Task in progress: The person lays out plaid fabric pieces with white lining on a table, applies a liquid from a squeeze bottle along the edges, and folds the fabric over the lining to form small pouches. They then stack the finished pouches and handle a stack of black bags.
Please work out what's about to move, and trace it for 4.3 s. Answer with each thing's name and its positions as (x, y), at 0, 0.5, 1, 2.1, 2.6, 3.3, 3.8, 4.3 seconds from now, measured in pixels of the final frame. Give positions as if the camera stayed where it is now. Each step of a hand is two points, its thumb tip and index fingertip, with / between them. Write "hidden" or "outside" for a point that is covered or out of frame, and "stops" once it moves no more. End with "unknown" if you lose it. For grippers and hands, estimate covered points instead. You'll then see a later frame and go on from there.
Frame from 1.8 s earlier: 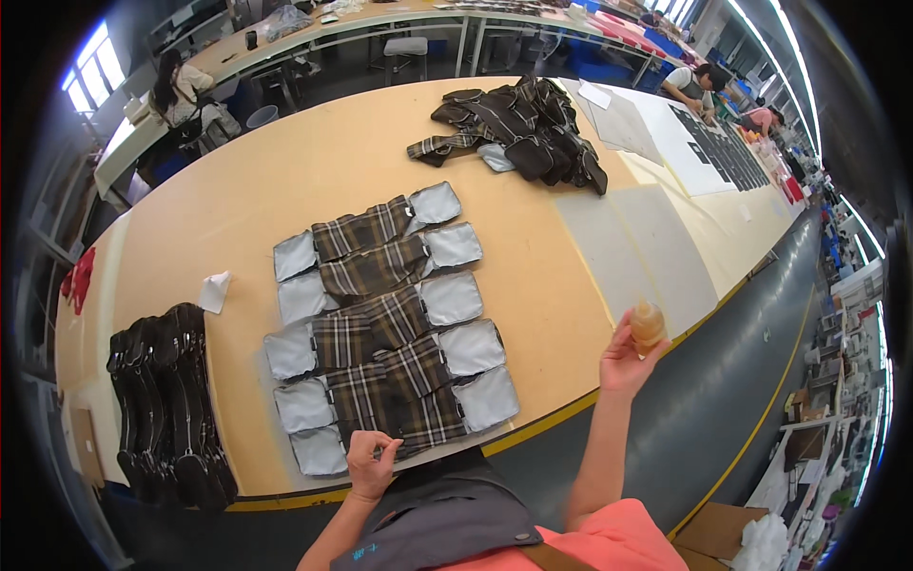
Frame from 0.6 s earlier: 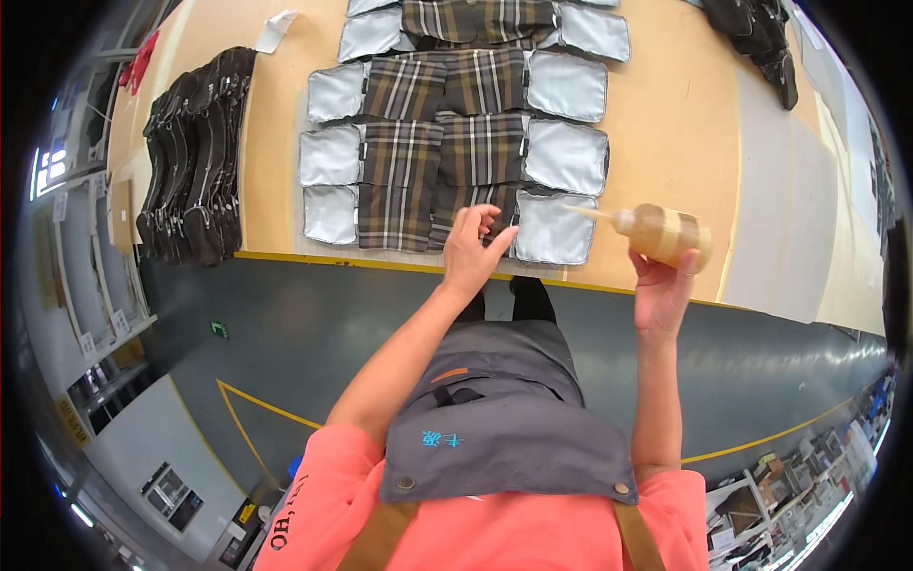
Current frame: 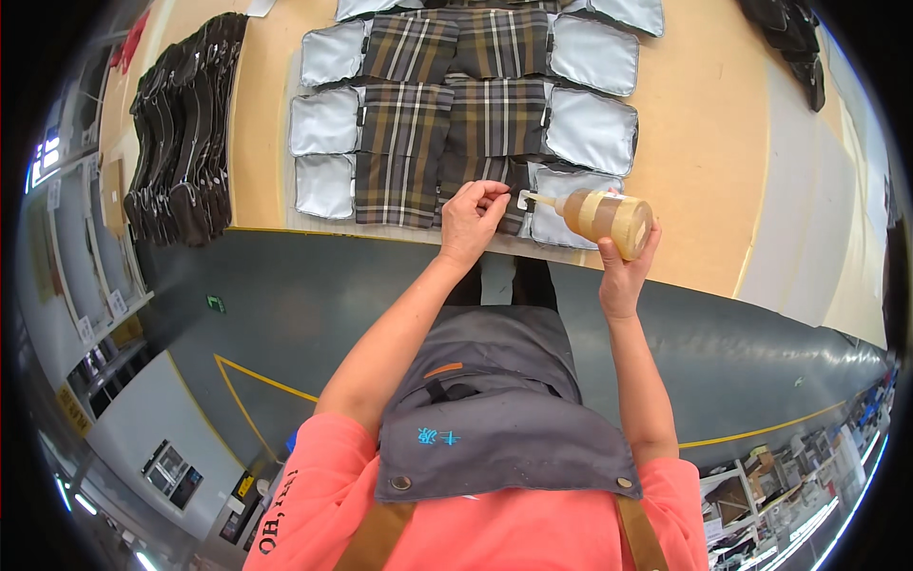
squeeze bottle of amber liquid: (606, 220) (598, 226) (601, 224) (432, 164) (424, 167) (465, 120) (457, 70) (423, 87)
left hand: (506, 196)/(503, 189) (507, 198)/(504, 190) (505, 196)/(504, 189) (450, 236)/(424, 194) (453, 241)/(428, 200) (464, 236)/(439, 193) (470, 161)/(438, 126) (473, 165)/(444, 129)
right hand: (603, 237)/(637, 203) (581, 252)/(629, 206) (592, 243)/(637, 204) (425, 179)/(465, 127) (413, 189)/(453, 130) (503, 107)/(461, 105) (465, 68)/(489, 44) (415, 97)/(450, 54)

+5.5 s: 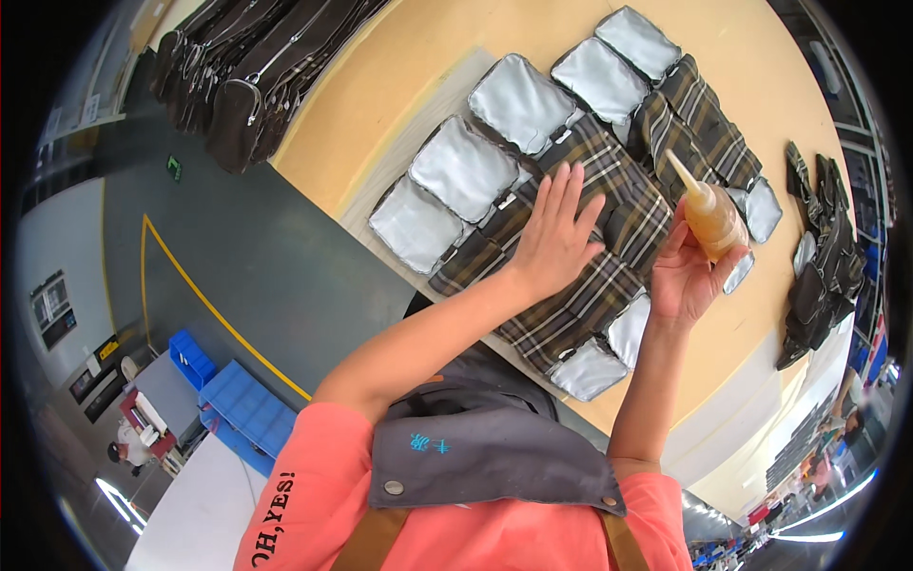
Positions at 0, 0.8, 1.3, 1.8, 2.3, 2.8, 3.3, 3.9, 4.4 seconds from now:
squeeze bottle of amber liquid: (713, 220) (646, 172) (653, 175) (725, 170) (756, 175) (752, 152) (743, 151) (718, 144) (720, 136)
left hand: (598, 248)/(600, 196) (605, 240)/(601, 193) (604, 241)/(602, 193) (625, 240)/(627, 189) (667, 200)/(669, 151) (676, 185)/(679, 139) (665, 198)/(672, 155) stops
right hand: (741, 250)/(715, 204) (653, 191)/(669, 170) (656, 197)/(675, 177) (742, 206)/(711, 164) (774, 212)/(754, 183) (774, 194)/(755, 166) (756, 189)/(745, 165) (707, 171)/(735, 162) (702, 165)/(740, 154)

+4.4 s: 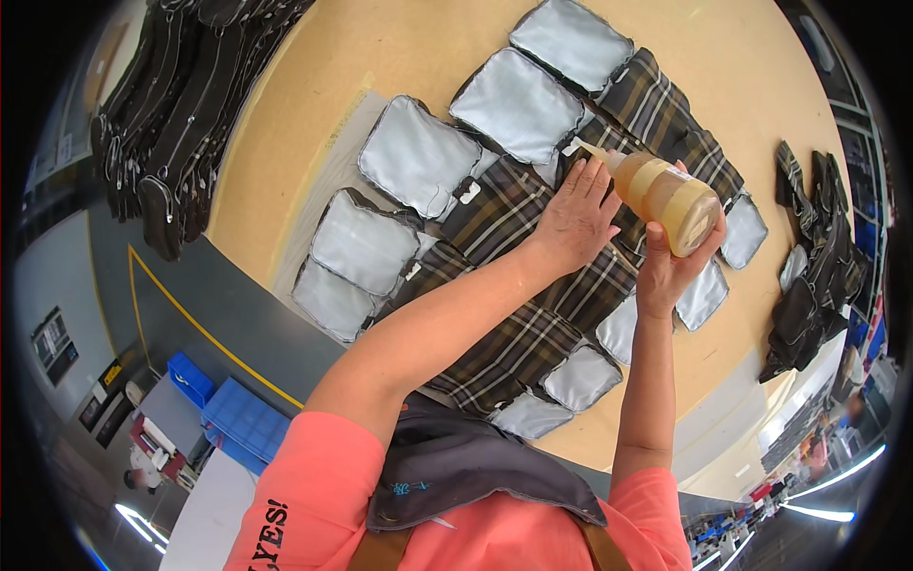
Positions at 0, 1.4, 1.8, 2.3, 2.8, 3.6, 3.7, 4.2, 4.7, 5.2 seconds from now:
squeeze bottle of amber liquid: (666, 200) (759, 170) (719, 132) (721, 135) (760, 250) (654, 442) stops
plaid-lined zippered bag panel: (672, 126) (672, 126) (672, 126) (672, 126) (672, 126) (671, 140) (682, 148) (646, 117) (675, 143) (675, 143)
plaid-lined zippered bag panel: (625, 214) (625, 214) (625, 214) (625, 214) (625, 214) (625, 214) (625, 214) (625, 214) (625, 214) (652, 218)
left hand: (617, 231)/(624, 181) (664, 169)/(660, 113) (663, 184)/(660, 127) (653, 243)/(657, 186) (625, 262)/(638, 217) (646, 147)/(650, 135) (652, 110)/(655, 100) (553, 5)/outside (615, 145)/(615, 118) (600, 199)/(618, 192)
right hand: (646, 222)/(709, 190) (773, 200)/(765, 169) (727, 146)/(731, 136) (728, 148)/(733, 140) (783, 287)/(765, 243) (699, 408)/(716, 411) (729, 356)/(747, 352) (664, 161)/(679, 155) (741, 280)/(757, 275) (639, 219)/(647, 212)

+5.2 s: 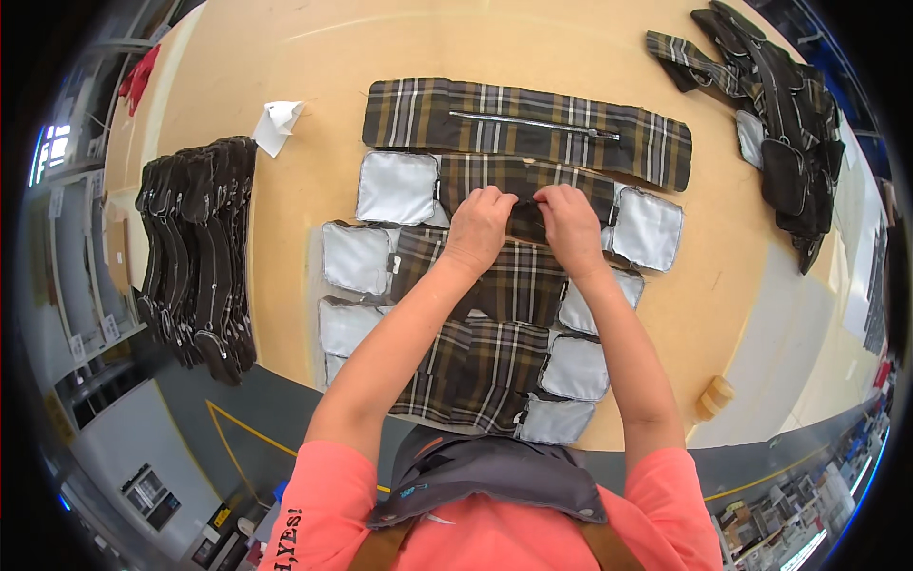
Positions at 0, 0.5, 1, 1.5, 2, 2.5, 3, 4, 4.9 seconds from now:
left hand: (502, 211)/(511, 197) (362, 165)/(363, 160) (435, 229)/(421, 210) (459, 281)/(460, 261) (342, 246)/(343, 241) (439, 343)/(433, 320) (469, 349)/(467, 328) (344, 301)/(339, 294) (445, 395)/(450, 381)
right hand: (544, 205)/(545, 196) (675, 216)/(673, 208) (605, 257)/(619, 240) (499, 297)/(504, 292) (638, 279)/(636, 269) (496, 351)/(512, 343) (494, 345)/(498, 341) (618, 359)/(617, 352) (476, 401)/(480, 397)

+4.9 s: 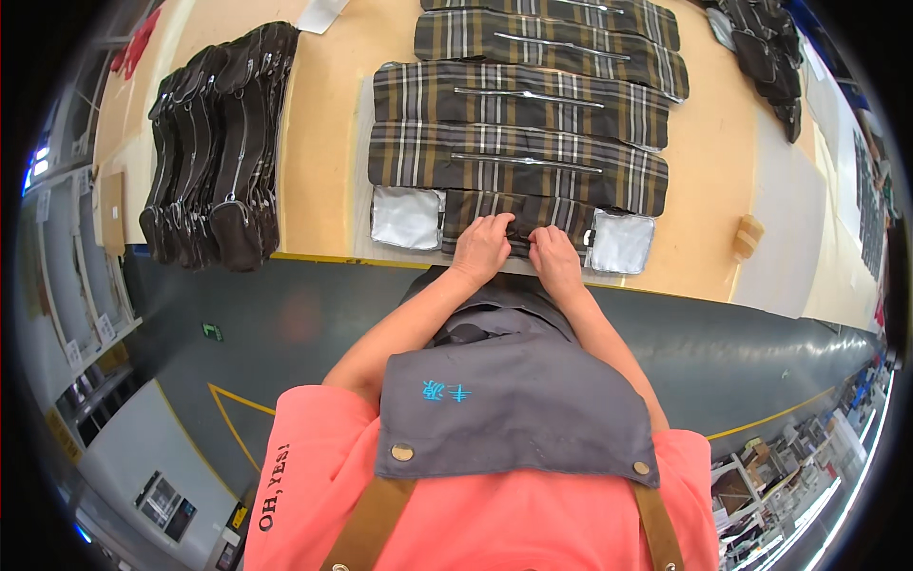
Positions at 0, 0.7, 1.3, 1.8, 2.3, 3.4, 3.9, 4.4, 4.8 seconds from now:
plaid-lined zippered bag panel: (553, 7) (553, 7) (553, 7) (553, 7) (553, 7) (553, 7) (553, 7) outside (562, 49)
left hand: (503, 238)/(509, 217) (395, 211)/(390, 203) (393, 213)/(389, 206) (385, 211)/(382, 210) (414, 187)/(386, 159) (495, 53)/(469, 17) (447, 3)/outside outside (437, 34)/(423, 39)
right hand: (535, 246)/(539, 238) (620, 220)/(615, 216) (527, 240)/(523, 222) (647, 244)/(640, 238) (628, 207)/(646, 188) (612, 59)/(632, 36) (658, 34)/(680, 29) (704, 36)/(700, 39) (678, 75)/(676, 82)

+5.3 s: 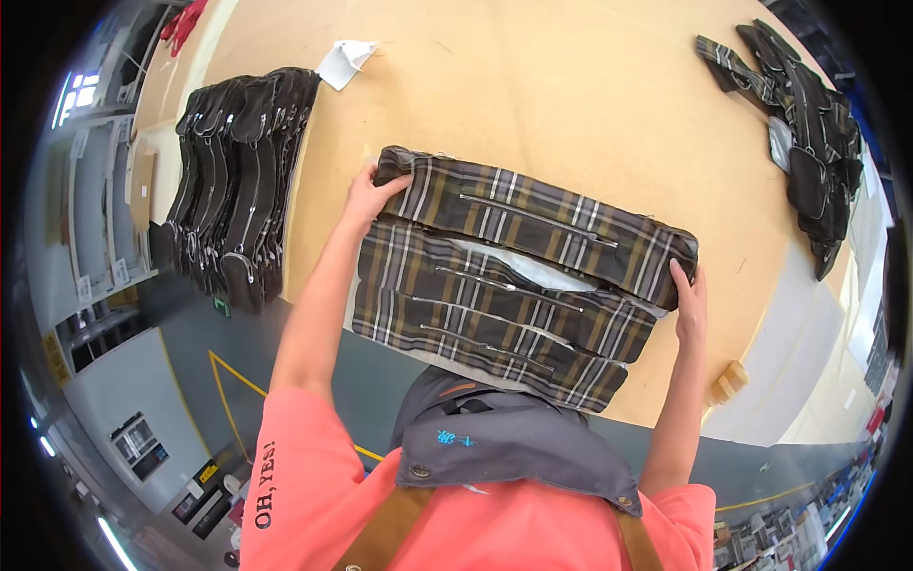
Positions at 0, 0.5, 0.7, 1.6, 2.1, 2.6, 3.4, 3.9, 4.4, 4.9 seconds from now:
plaid-lined zippered bag panel: (536, 218) (537, 230) (514, 276) (484, 334) (473, 391) (373, 403) hidden hidden hidden hidden
plaid-lined zippered bag panel: (488, 347) (488, 347) (488, 347) hidden hidden hidden (112, 513) (696, 360) (255, 351) (272, 198)
left hand: (408, 174)/(393, 166) (387, 189)/(384, 182) (397, 231)/(387, 216) (365, 294)/(346, 270) (524, 437)/(550, 415) (476, 438)/(465, 429) (368, 403)/(272, 340) (423, 399)/(304, 381) (324, 395)/(300, 357) (235, 327)/(240, 317)
right hand: (685, 259)/(685, 253) (706, 289)/(707, 273) (658, 321)/(668, 305) (598, 378)/(622, 363) (578, 404)/(631, 373) (444, 498)/(415, 505) unknown

